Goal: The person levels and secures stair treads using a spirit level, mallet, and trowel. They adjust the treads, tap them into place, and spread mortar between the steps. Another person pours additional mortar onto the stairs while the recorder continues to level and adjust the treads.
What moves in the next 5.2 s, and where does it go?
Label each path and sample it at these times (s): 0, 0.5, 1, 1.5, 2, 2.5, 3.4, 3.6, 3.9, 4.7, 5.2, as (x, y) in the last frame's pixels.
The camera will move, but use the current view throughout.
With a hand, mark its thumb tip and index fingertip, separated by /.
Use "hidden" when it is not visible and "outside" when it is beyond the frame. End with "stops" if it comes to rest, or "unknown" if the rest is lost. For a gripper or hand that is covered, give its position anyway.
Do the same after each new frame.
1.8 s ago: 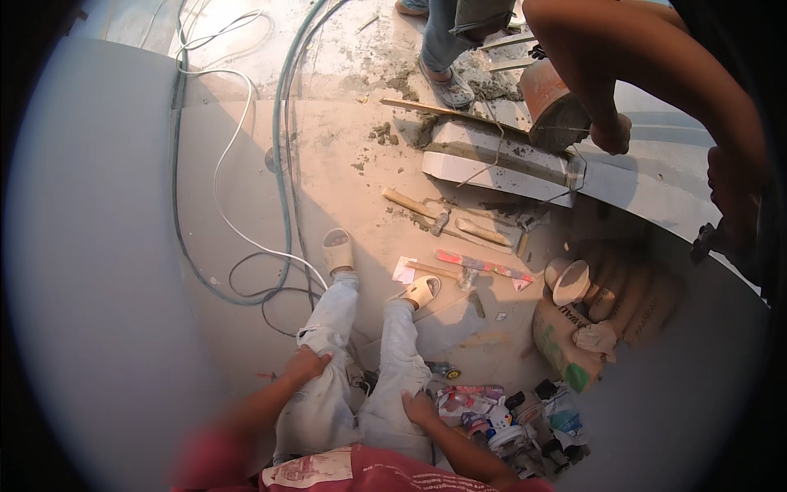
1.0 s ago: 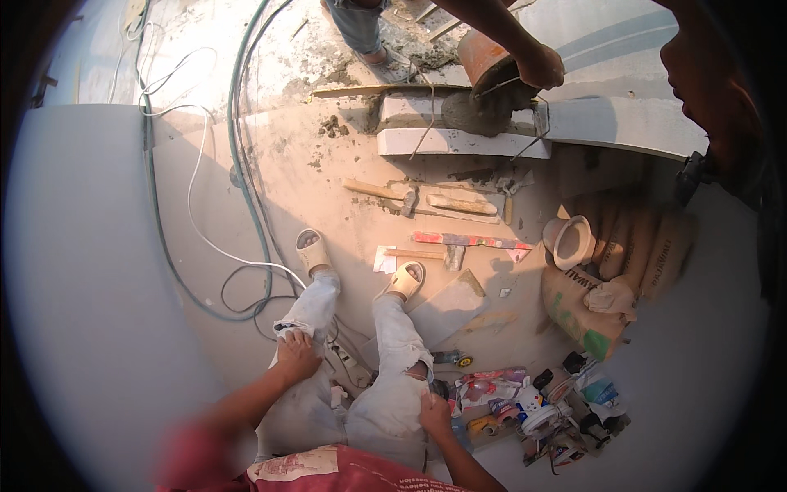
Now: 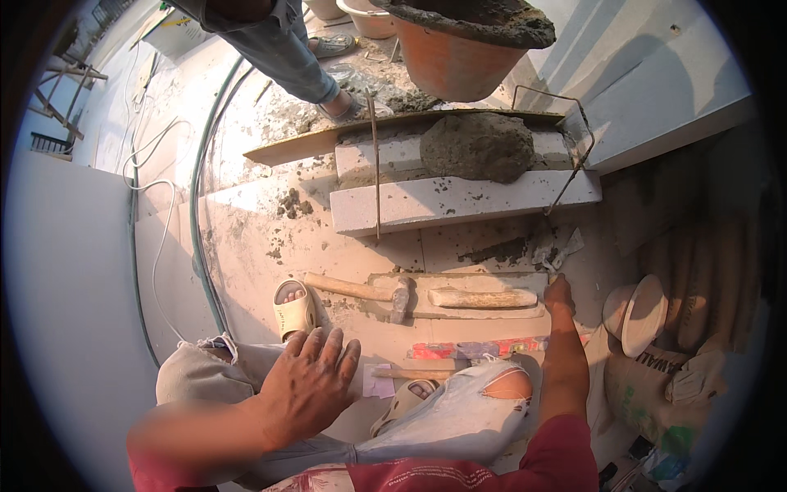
metal trowel with wooden handle: (547, 262) (519, 261) (510, 193) (489, 182) (541, 175) (529, 161) (508, 157) (469, 173) (458, 189) (448, 194) (460, 229)
left hand: (354, 393)/(354, 343) (371, 367)/(357, 309) (363, 318)/(348, 263) (330, 272)/(313, 219) (330, 251)/(310, 203) (325, 252)/(310, 207) (333, 259)/(319, 211) (338, 258)/(321, 213) (334, 251)/(317, 205) (335, 239)/(320, 192) (263, 235)/(238, 190)
right hand: (549, 288)/(558, 279) (534, 294)/(547, 281) (533, 208)/(545, 202) (512, 204)/(525, 202) (544, 190)/(549, 196) (526, 166)/(527, 171) (515, 174)/(519, 165) (481, 192)/(485, 171) (470, 221)/(475, 186) (445, 237)/(453, 209) (460, 286)/(469, 256)

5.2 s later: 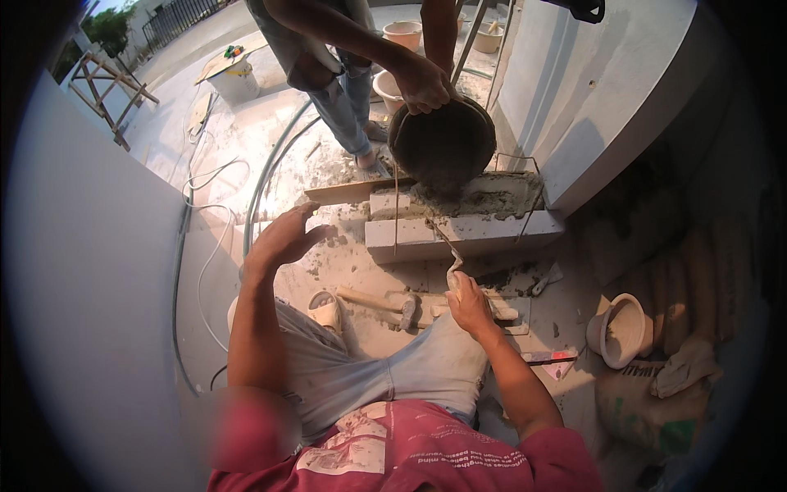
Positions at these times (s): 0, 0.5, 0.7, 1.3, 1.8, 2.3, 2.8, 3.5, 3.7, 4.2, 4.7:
metal trowel with wooden handle: (454, 255) (474, 226) (484, 224) (495, 226) (461, 223) (499, 194) (453, 188) (460, 226) (435, 254) (506, 226) (503, 212)
left hand: (328, 230)/(312, 205) (302, 315)/(278, 286) (319, 295)/(295, 269) (336, 266)/(318, 244) (345, 263)/(327, 241) (348, 262)/(331, 240) (341, 263)/(326, 242) (338, 265)/(323, 243) (338, 264)/(323, 242) (333, 263)/(319, 242) (328, 263)/(317, 244)
right hand: (451, 292)/(459, 272) (473, 250)/(482, 239) (481, 255)/(492, 241) (491, 260)/(502, 247) (463, 246)/(474, 240) (499, 228)/(504, 214) (464, 194)/(456, 203) (469, 232)/(466, 242) (446, 258)/(453, 269) (508, 226)/(507, 237) (508, 216)/(511, 230)

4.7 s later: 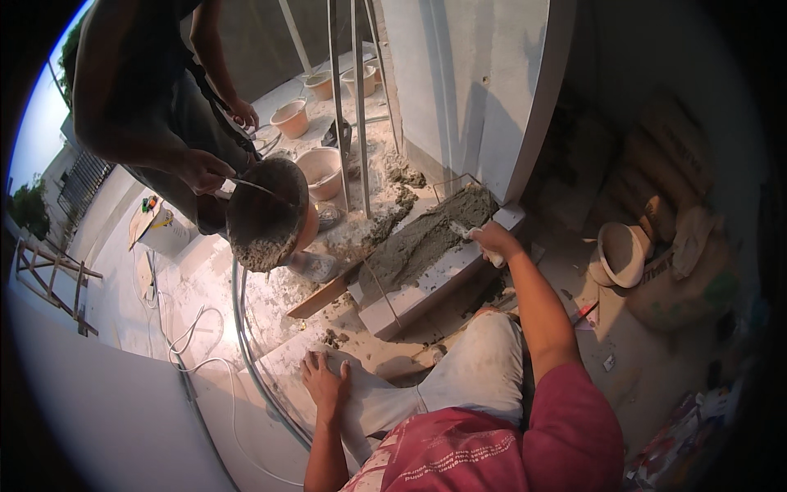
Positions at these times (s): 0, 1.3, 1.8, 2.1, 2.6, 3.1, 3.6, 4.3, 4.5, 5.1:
metal trowel with wooden handle: (465, 231) (473, 210) (413, 281) (428, 226) (410, 251) (413, 267) (420, 284) (461, 249) (455, 259) (471, 228)
left hand: (344, 365)/(323, 354) (348, 371)/(325, 358) (353, 362)/(330, 350) (355, 361)/(331, 349) (358, 358)/(333, 347) (360, 354)/(335, 344) (357, 356)/(332, 347) (358, 360)/(333, 348) (357, 360)/(333, 349) (348, 363)/(326, 349)
right hand: (471, 233)/(481, 242) (471, 227)/(475, 225) (424, 280)/(431, 286) (449, 242)/(444, 228) (427, 265)/(421, 249) (425, 279)/(426, 263) (432, 286)/(437, 284) (476, 265)/(481, 253) (468, 267)/(473, 257) (466, 233)/(475, 228)

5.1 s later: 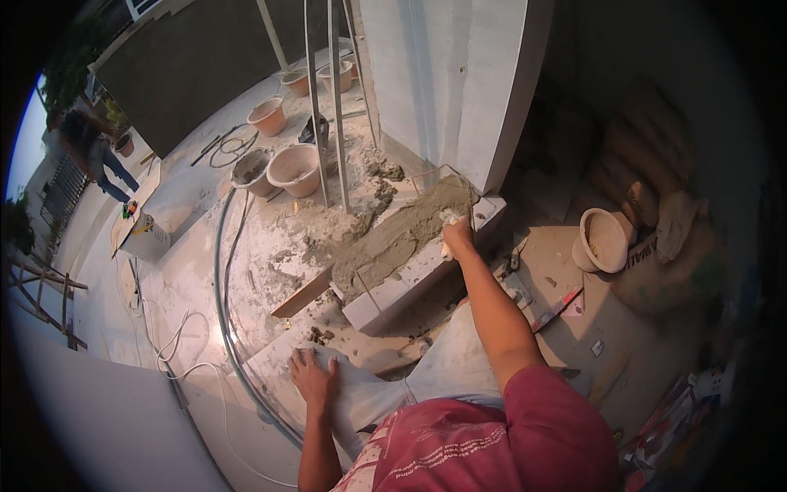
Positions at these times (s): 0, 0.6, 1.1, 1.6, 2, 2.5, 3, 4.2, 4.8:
metal trowel with wooden handle: (449, 220) (452, 213) (393, 272) (376, 266) (395, 278) (428, 216) (438, 223) (317, 348) (346, 337)
left hand: (332, 362)/(310, 350) (332, 363)/(310, 350) (339, 359)/(314, 348) (344, 355)/(318, 346) (342, 357)/(317, 348) (343, 355)/(318, 346) (339, 359)/(314, 349) (295, 394)/(294, 395) (294, 385)/(294, 388)
right hand: (443, 226)/(453, 220) (449, 219)/(457, 215) (407, 276)/(407, 266) (394, 267)/(388, 255) (419, 283)/(410, 271) (443, 253)/(444, 239) (426, 259)/(432, 248) (315, 359)/(321, 355) (343, 347)/(355, 341)

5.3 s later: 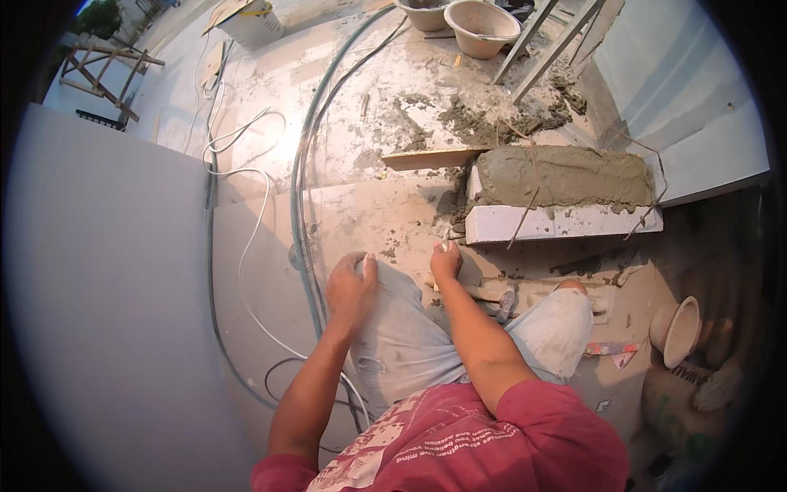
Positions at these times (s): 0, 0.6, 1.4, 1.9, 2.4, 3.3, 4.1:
metal trowel with wooden handle: (448, 232) (441, 227) (435, 244) (479, 299) (541, 324) (603, 360) (602, 285)
left hand: (368, 256)/(362, 256) (373, 256)/(368, 257) (368, 248)/(360, 250) (373, 229)/(365, 230) (381, 202)/(369, 213) (387, 195)/(375, 204) (394, 234)/(369, 207)
right hand: (436, 243)/(447, 243) (432, 238)/(442, 236) (433, 268)/(446, 258) (488, 329)/(499, 314) (526, 357)/(538, 341) (584, 372)/(592, 373) (598, 287)/(587, 294)

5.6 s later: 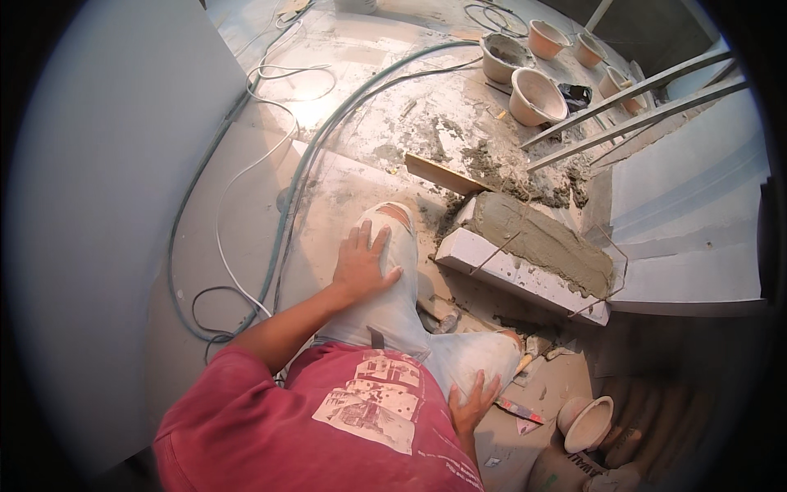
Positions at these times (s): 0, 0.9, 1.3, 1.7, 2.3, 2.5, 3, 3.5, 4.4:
left hand: (397, 272)/(384, 227) (398, 270)/(387, 225) (398, 271)/(386, 227) (382, 262)/(375, 218) (378, 235)/(378, 189) (381, 222)/(380, 182) (392, 246)/(379, 200) (398, 289)/(388, 239) (399, 271)/(389, 224)
right hand: (452, 391)/(482, 372) (458, 388)/(485, 370) (454, 387)/(479, 371) (454, 380)/(478, 365) (470, 413)/(477, 414) (416, 427)/(414, 427) (438, 392)/(440, 391) (450, 378)/(484, 365) (455, 371)/(484, 358)

